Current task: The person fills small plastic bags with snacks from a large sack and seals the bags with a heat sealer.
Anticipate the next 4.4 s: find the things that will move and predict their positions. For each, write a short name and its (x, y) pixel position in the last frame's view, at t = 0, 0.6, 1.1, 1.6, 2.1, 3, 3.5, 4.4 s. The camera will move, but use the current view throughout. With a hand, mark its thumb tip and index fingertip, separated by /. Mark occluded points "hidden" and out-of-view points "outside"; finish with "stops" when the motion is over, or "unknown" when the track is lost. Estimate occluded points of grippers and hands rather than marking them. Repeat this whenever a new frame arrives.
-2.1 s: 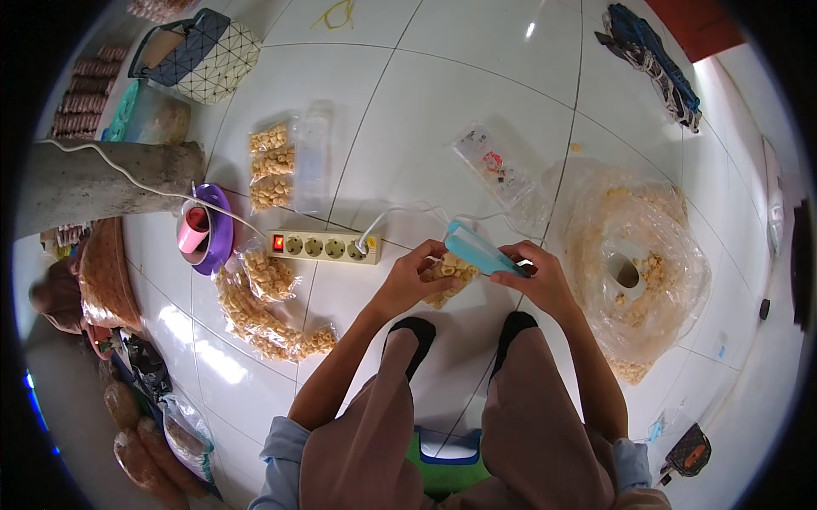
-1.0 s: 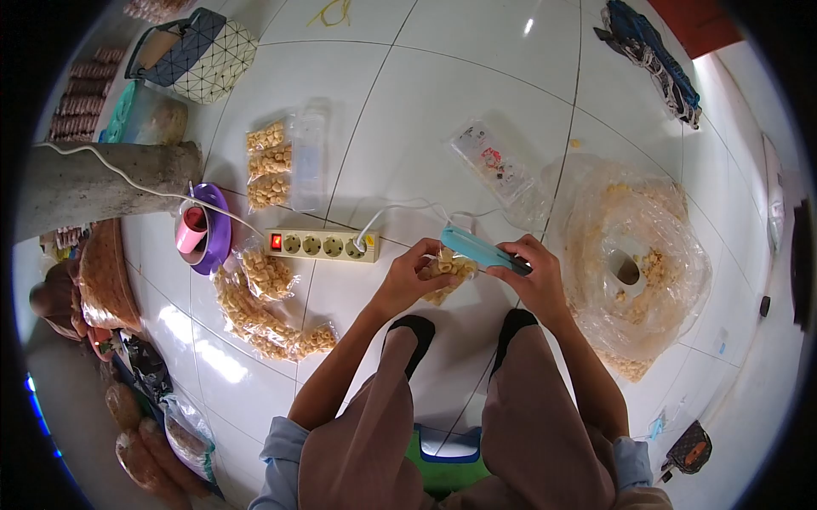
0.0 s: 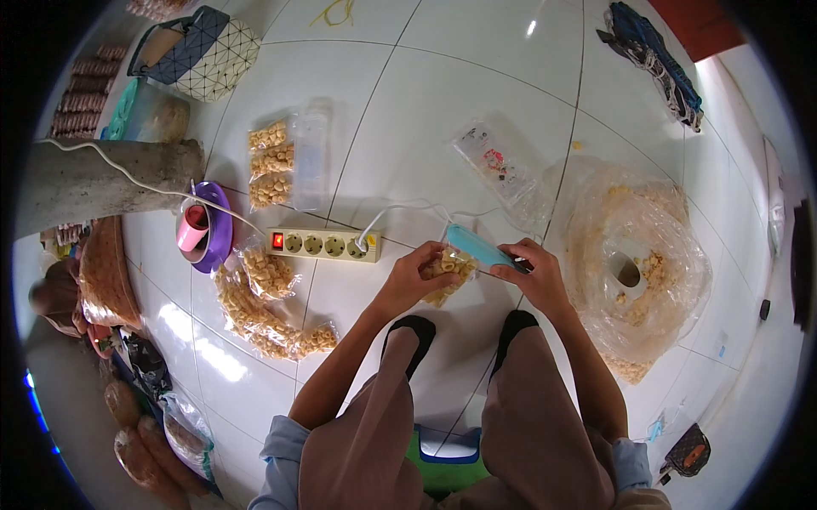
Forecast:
teal heat sealer: (485, 250) (516, 218) (497, 226) (496, 234) (496, 234) (496, 229) (518, 233) (502, 251)
small clear snack bag: (449, 275) (446, 275) (449, 269) (339, 272) (334, 265) (453, 266) (464, 256) (465, 262)
left hand: (458, 278)/(449, 251) (452, 267)/(446, 252) (455, 268)/(446, 247) (346, 279)/(331, 267) (340, 271)/(326, 259) (453, 271)/(439, 242) (465, 252)/(451, 222) (469, 265)/(463, 236)
right hand: (494, 270)/(500, 251) (514, 235)/(527, 222) (495, 244)/(516, 222) (375, 252)/(374, 241) (353, 254)/(349, 243) (504, 241)/(525, 221) (522, 255)/(533, 234) (508, 268)/(511, 250)

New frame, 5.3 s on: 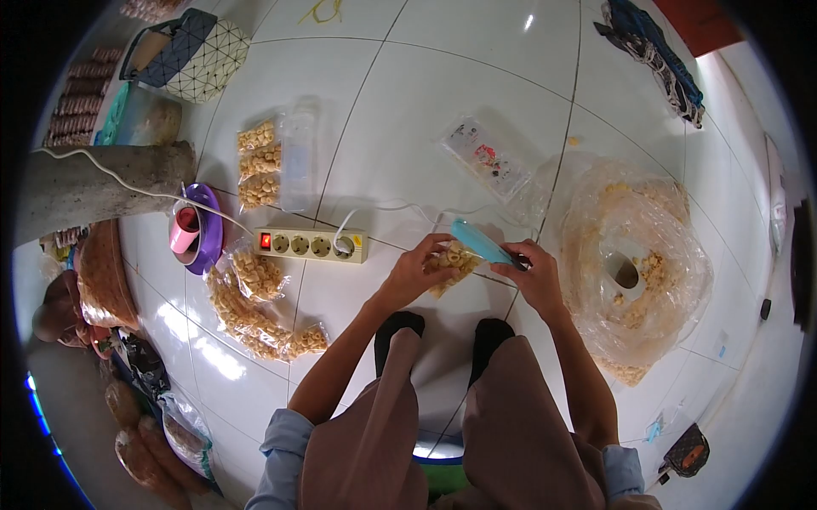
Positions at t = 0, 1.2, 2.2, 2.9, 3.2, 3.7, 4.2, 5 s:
teal heat sealer: (486, 247) (484, 241) (503, 233) stops
small clear snack bag: (453, 264) (451, 263) (340, 281) (298, 321) (305, 316) stops
left hand: (458, 272)/(452, 239) (454, 269)/(446, 236) (329, 281)/(316, 256) (291, 334)/(267, 325) (273, 340)/(253, 333) (479, 407)/(487, 392) (528, 225)/(531, 211) (506, 166)/(519, 160)
right hand: (493, 267)/(501, 247) (491, 264)/(500, 241) (332, 300)/(348, 255) (305, 314)/(307, 292) (329, 303)/(330, 281) (723, 367)/(722, 341) (555, 250)/(545, 245) (532, 174)/(531, 158)

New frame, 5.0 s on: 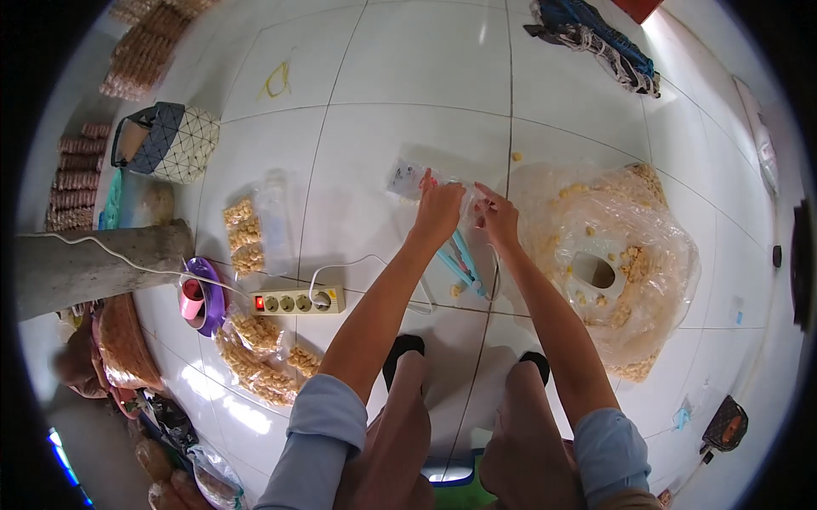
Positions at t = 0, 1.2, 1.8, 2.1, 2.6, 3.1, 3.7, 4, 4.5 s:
small clear snack bag: (470, 201) (484, 195) (722, 248) (746, 402) (640, 464) (641, 454) (645, 453) (701, 433) (634, 463)
left hand: (448, 201)/(462, 191) (455, 212)/(458, 187) (764, 151)/(662, 86) (711, 491)/(713, 439) (678, 447)/(666, 421) (664, 444)/(670, 413) (659, 449)/(666, 414) (644, 448)/(647, 412) (600, 452)/(596, 425)
right hand: (478, 201)/(474, 186) (501, 188)/(500, 188) (752, 252)/(736, 241) (737, 403)/(747, 353) (705, 433)/(705, 435) (692, 427)/(709, 429) (683, 436)/(688, 445) (740, 431)/(749, 433) (699, 470)/(698, 457)

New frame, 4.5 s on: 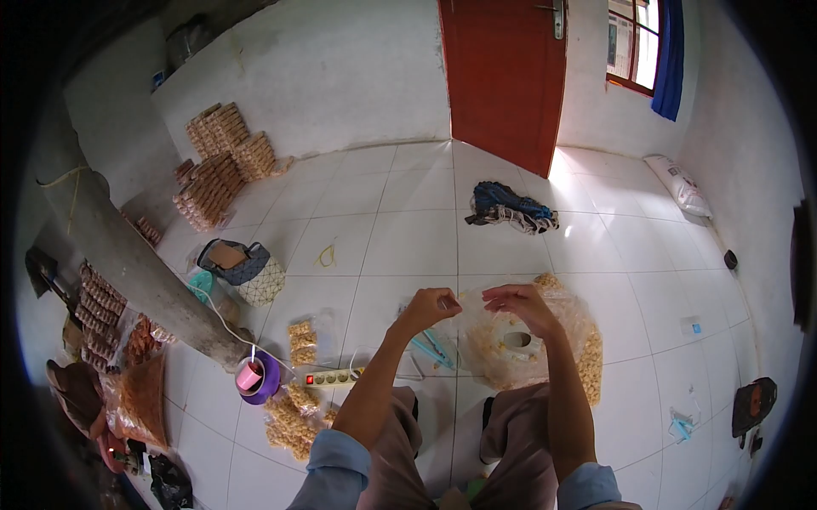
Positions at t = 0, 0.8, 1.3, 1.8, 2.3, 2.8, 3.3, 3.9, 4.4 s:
small clear snack bag: (470, 307) (466, 311) (477, 302) (481, 301) (496, 308) (557, 317) (534, 293) (487, 328) (485, 327)
white plastic scoop: (516, 340) (516, 340) (516, 340) (516, 340) (516, 340) (516, 340) (516, 340) (531, 336) (540, 312)
left hand: (458, 310)/(455, 306) (458, 303)/(450, 309) (461, 303)/(455, 304) (450, 301)/(450, 301) (483, 317)/(489, 264) (565, 318)/(568, 296) (535, 302)/(529, 291) (496, 330)/(489, 324) (493, 329)/(487, 323)
right hand: (501, 300)/(487, 292) (489, 300)/(475, 296) (499, 288)/(496, 287) (505, 297)/(495, 288) (508, 304)/(502, 297) (568, 315)/(562, 306) (567, 306)/(563, 304) (529, 348)/(534, 328) (544, 322)/(549, 306)

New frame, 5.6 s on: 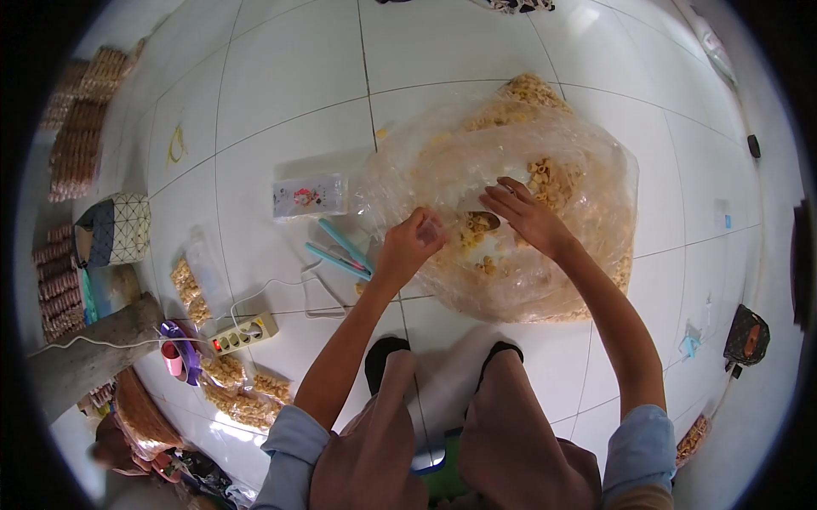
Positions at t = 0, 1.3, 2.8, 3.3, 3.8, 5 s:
small clear snack bag: (431, 232) (480, 211) (520, 225) (425, 215) (423, 210) (525, 188)
white plastic scoop: (489, 218) (594, 198) (653, 219) (473, 232) (510, 233) (682, 144)
left hand: (447, 236)/(433, 223) (505, 231)/(487, 193) (536, 256)/(525, 204) (447, 222)/(427, 194) (454, 219)/(427, 178) (563, 225)/(518, 126)
right hand: (511, 220)/(485, 195) (622, 247)/(615, 166) (682, 266)/(692, 200) (505, 234)/(488, 202) (539, 254)/(524, 206) (723, 221)/(753, 147)

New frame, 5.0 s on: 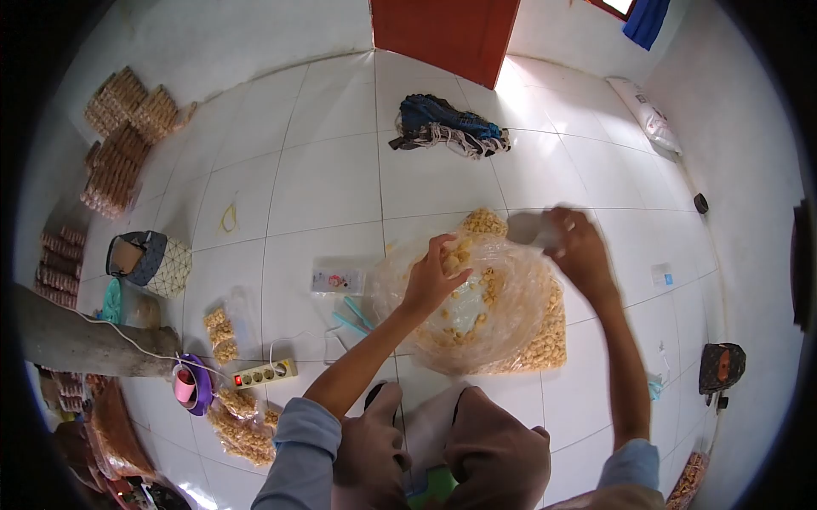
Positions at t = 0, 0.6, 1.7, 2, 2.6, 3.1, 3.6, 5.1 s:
small clear snack bag: (454, 259) (467, 265) (499, 285) (498, 285) (483, 298) (457, 283) (400, 307) (440, 275)
white plastic scoop: (532, 229) (456, 308) (456, 308) (456, 308) (456, 308) (456, 308) (456, 312) (510, 251)
left hand: (471, 272)/(451, 237) (484, 278)/(459, 241) (491, 290)/(483, 259) (498, 299)/(485, 274) (488, 317)/(475, 274) (466, 297)/(458, 270) (414, 317)/(403, 300) (456, 290)/(440, 263)
right hand: (548, 254)/(549, 216) (488, 283)/(497, 251) (534, 266)/(536, 259) (536, 269)/(538, 263) (512, 287)/(520, 281) (521, 253)/(520, 246) (473, 321)/(468, 296) (533, 275)/(527, 226)

